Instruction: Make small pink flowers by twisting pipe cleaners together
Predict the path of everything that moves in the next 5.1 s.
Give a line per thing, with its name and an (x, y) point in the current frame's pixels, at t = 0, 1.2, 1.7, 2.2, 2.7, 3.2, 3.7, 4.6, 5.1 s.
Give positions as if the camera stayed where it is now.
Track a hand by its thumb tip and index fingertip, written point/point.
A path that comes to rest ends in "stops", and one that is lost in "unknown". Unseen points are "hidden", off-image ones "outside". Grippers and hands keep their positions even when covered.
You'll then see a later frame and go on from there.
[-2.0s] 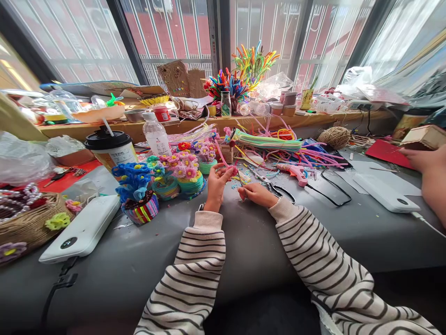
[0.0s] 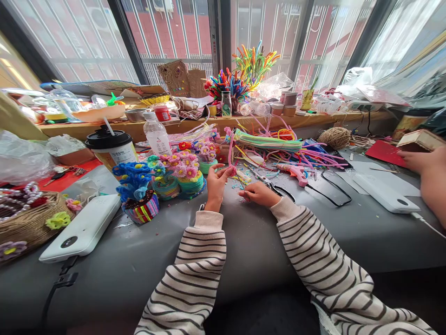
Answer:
right hand: (237, 193)/(249, 203) (239, 185)/(245, 198) (238, 186)/(245, 199) (241, 184)/(246, 198) (241, 181)/(249, 196) (239, 187)/(244, 202) stops

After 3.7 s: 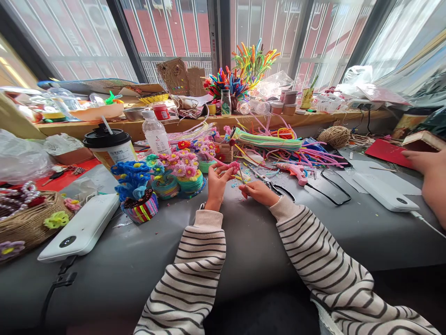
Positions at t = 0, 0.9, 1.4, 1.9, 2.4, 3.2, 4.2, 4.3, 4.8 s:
pink pipe cleaner flower: (233, 167) (233, 167) (232, 166) (234, 168) (243, 171) (240, 176) (228, 164) stops
thin stick: (242, 179) (242, 179) (243, 178) (250, 172) (258, 169) (251, 172) (244, 178) (242, 178) (236, 178)
left hand: (233, 169)/(221, 165) (233, 168)/(223, 165) (230, 166)/(220, 164) (233, 169)/(225, 165) (235, 170)/(235, 167) (240, 173)/(238, 171) (226, 166)/(222, 169) stops
right hand: (239, 185)/(246, 200) (240, 186)/(242, 202) (237, 186)/(248, 198) (244, 177)/(244, 189) (246, 176)/(246, 179) (243, 181)/(245, 184) (239, 184)/(235, 199) (238, 186)/(236, 202) (233, 185)/(230, 204)

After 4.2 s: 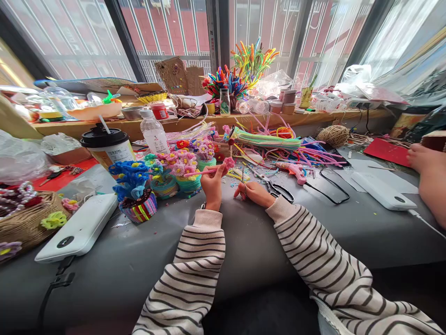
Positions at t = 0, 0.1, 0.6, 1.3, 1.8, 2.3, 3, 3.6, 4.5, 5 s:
pink pipe cleaner flower: (227, 164) (226, 164) (229, 165) (234, 164) (234, 164) (234, 164) (235, 164) (233, 164) (227, 172) (230, 174)
thin stick: (242, 178) (241, 178) (235, 178) (240, 174) (242, 174) (239, 175) (241, 174) (251, 173) (247, 183) hidden
left hand: (224, 165)/(221, 169) (223, 165)/(220, 169) (226, 165)/(223, 169) (233, 169)/(228, 173) (231, 168)/(227, 172) (231, 168)/(228, 171) (233, 168)/(228, 173) (229, 167)/(221, 165) (221, 165)/(227, 169) (226, 167)/(231, 169)
right hand: (238, 183)/(234, 199) (237, 185)/(234, 201) (232, 185)/(229, 203) (235, 180)/(235, 198) (237, 179)/(236, 198) (236, 179)/(235, 199) (237, 179)/(236, 197) (243, 179)/(247, 191) (251, 184)/(251, 184) (236, 176)/(236, 177)

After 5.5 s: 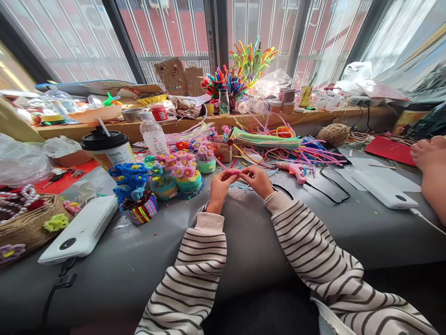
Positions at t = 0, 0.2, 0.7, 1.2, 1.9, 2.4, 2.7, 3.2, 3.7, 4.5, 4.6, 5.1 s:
left hand: (239, 176)/(237, 173) (238, 175)/(238, 172) (239, 176)/(238, 172) (238, 176)/(237, 172) (240, 177)/(232, 170) (238, 175)/(226, 172) (239, 175)/(227, 171) (240, 177)/(229, 170) (238, 176)/(226, 172) (238, 176)/(237, 174) stops

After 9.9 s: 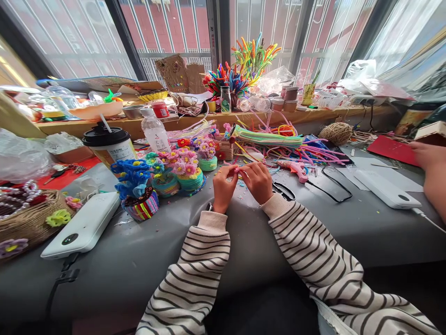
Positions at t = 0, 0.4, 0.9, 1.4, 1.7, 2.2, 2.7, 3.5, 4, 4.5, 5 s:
pink pipe cleaner flower: (238, 169) (238, 170) (239, 169) (239, 170) (239, 170) (240, 170) (239, 171) (245, 177) (249, 176) (247, 169) (243, 169)
left hand: (238, 172)/(239, 167) (239, 172)/(240, 169) (240, 171)/(240, 165) (239, 171)/(240, 166) (239, 172)/(240, 166) (240, 173)/(241, 169) (241, 174)/(243, 170) (247, 177)/(250, 173) (248, 178)/(250, 175) (242, 171)/(243, 169) (239, 171)/(235, 164)
right hand: (241, 173)/(239, 170) (241, 174)/(239, 174) (244, 171)/(244, 171) (244, 171)/(243, 172) (245, 170)/(244, 172) (244, 172)/(242, 172) (244, 174)/(245, 177) (246, 167)/(242, 172) (248, 167)/(248, 171) (251, 164)/(250, 165) (243, 171)/(241, 170)

